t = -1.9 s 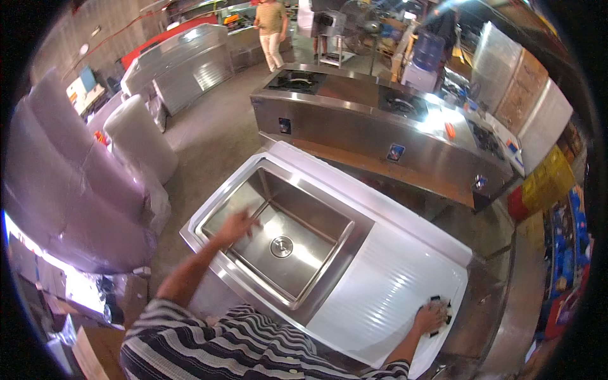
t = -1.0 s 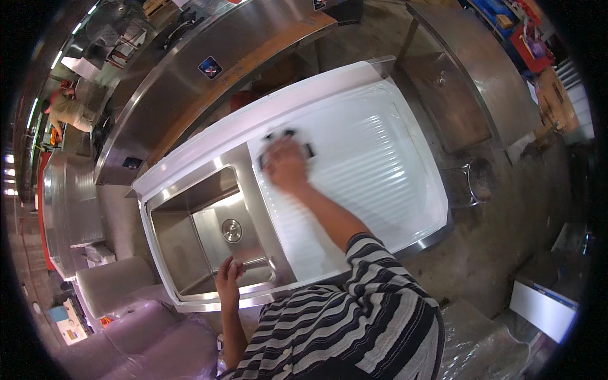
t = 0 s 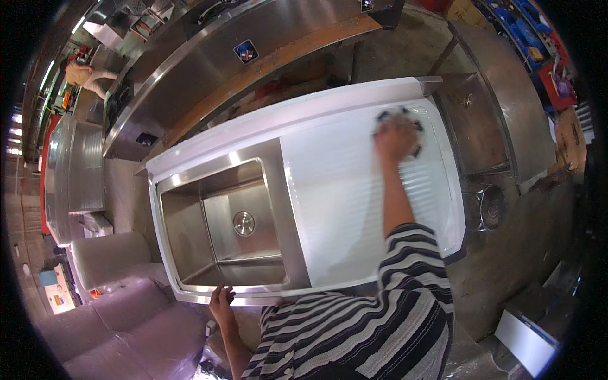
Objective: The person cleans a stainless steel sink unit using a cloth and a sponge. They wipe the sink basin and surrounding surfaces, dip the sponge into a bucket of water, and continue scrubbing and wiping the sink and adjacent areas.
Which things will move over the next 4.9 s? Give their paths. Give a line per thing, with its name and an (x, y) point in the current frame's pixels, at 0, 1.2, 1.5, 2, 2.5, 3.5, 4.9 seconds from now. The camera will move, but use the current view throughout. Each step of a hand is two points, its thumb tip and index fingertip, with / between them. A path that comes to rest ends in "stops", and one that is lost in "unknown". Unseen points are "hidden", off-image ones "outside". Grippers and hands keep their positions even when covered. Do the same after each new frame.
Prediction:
black and white cloth: (399, 133) (383, 136) (427, 129) (422, 175) (336, 203) (178, 242) (195, 271)
left hand: (222, 289)/(223, 284) (241, 283)/(240, 277) (244, 283)/(244, 278) (245, 291)/(244, 283) (215, 329)/(216, 322) (142, 271)/(147, 268) (159, 233)/(165, 234)
right hand: (384, 123)/(395, 115) (365, 140)/(375, 122) (411, 123)/(427, 114) (407, 169)/(423, 156) (319, 197)/(330, 181) (177, 253)/(174, 235) (195, 277)/(196, 265)

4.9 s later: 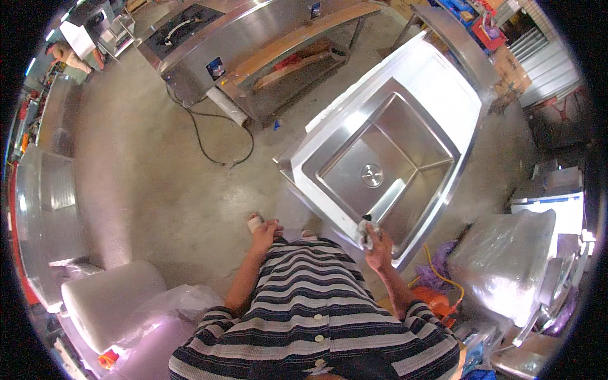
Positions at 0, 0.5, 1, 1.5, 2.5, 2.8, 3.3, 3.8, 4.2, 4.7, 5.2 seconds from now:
black and white cloth: (367, 234) (285, 162) (320, 131) (339, 115) (361, 91) (340, 103) (365, 87) (402, 55) (416, 40) (407, 49) (343, 105)
left hand: (274, 221)/(279, 223) (203, 189)/(210, 190) (190, 172)/(197, 176) (220, 116)/(226, 120) (373, 103)/(368, 103) (333, 124)/(329, 118) (366, 93)/(360, 94) (408, 56)/(401, 60) (426, 46)/(420, 45) (413, 55)/(407, 56) (349, 98)/(348, 113)
right hand: (363, 243)/(369, 223) (303, 163)/(296, 153) (337, 120)/(332, 127) (344, 109)/(362, 112) (351, 97)/(357, 95) (320, 109)/(325, 109) (346, 89)/(348, 92) (389, 56)/(392, 58) (415, 38)/(413, 38) (397, 49)/(397, 51) (334, 98)/(340, 104)

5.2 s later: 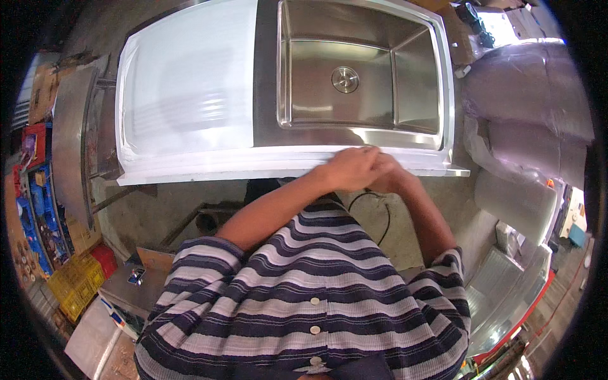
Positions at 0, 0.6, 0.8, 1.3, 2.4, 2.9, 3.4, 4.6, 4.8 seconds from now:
black and white cloth: (371, 166) (230, 168) (192, 170) (137, 184) (391, 167) (325, 143) (271, 150) (389, 140) (421, 143)
left hand: (389, 167)/(375, 153) (261, 158)/(251, 160) (206, 160)/(202, 164) (125, 160)/(129, 168) (270, 173)/(272, 152) (190, 155)/(193, 144) (261, 155)/(275, 138) (375, 147)/(396, 148) (405, 153)/(426, 152)
right hand: (361, 181)/(354, 169) (255, 183)/(252, 180) (209, 186)/(207, 183) (124, 189)/(124, 185) (382, 153)/(391, 165) (311, 153)/(325, 150) (283, 144)/(292, 132) (326, 248)/(322, 246) (317, 247)/(313, 245)

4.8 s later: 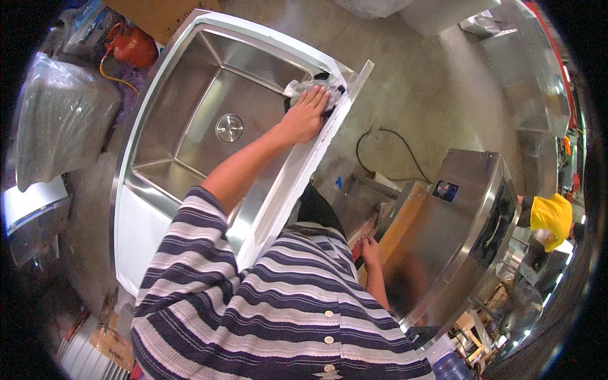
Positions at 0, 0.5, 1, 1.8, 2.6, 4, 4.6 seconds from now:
black and white cloth: (314, 96) (260, 191) (315, 90) (333, 85) (261, 237) (296, 190) (240, 279)
left hand: (316, 119)/(326, 95) (260, 214)/(272, 188) (321, 117)/(327, 91) (341, 107)/(342, 84) (264, 250)/(267, 226) (296, 207)/(288, 188) (243, 292)/(232, 280)
right hand: (363, 236)/(360, 236) (342, 257)/(343, 255) (359, 236)/(356, 237) (370, 248)/(368, 250) (352, 236)/(351, 236) (352, 179)/(350, 176) (269, 273)/(269, 265)

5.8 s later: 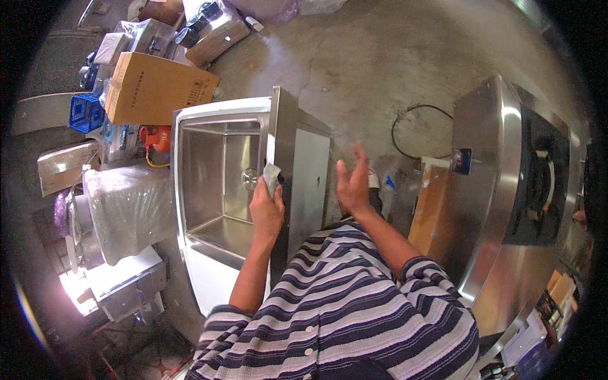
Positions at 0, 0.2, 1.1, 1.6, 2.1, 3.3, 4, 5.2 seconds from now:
black and white cloth: (272, 178) (274, 142) (270, 116) (287, 159) (295, 144) (294, 102) (298, 100) (243, 77)
left hand: (277, 189)/(264, 177) (280, 150)/(266, 140) (305, 106)/(301, 110) (303, 171)/(298, 149) (312, 158)/(307, 142) (265, 120)/(245, 123) (263, 123)/(246, 127) (329, 128)/(327, 146)
right hand: (338, 163)/(355, 144) (350, 121)/(365, 107) (328, 52)/(330, 58) (306, 111)/(315, 122) (302, 123)/(298, 130) (299, 104)/(291, 105) (299, 103)/(291, 106) (220, 84)/(220, 98)

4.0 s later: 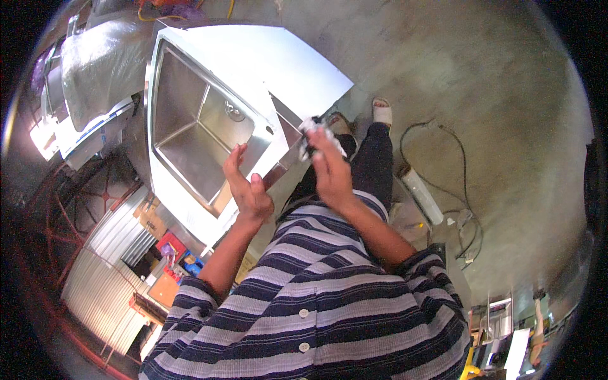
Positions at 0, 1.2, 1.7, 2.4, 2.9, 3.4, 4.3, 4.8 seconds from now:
black and white cloth: (318, 139) (247, 99) (344, 239) (333, 258) stops
plastic water dipper with dark green sponge: hidden hidden hidden (294, 227) (294, 227) (292, 226) (271, 237) (260, 258)
left hand: (254, 170)/(235, 144) (325, 197)/(312, 204) (385, 258)/(381, 255) (305, 278)/(306, 279) (316, 252)/(321, 257) (321, 254)/(322, 261) (307, 249)/(313, 257) (293, 244)/(302, 239)
right hand: (312, 158)/(304, 143) (196, 142)/(201, 119) (325, 257)/(323, 242) (331, 254)/(327, 249) (306, 200)/(307, 195) (317, 213)/(317, 208) (301, 210)/(300, 202) (300, 231)/(300, 215)

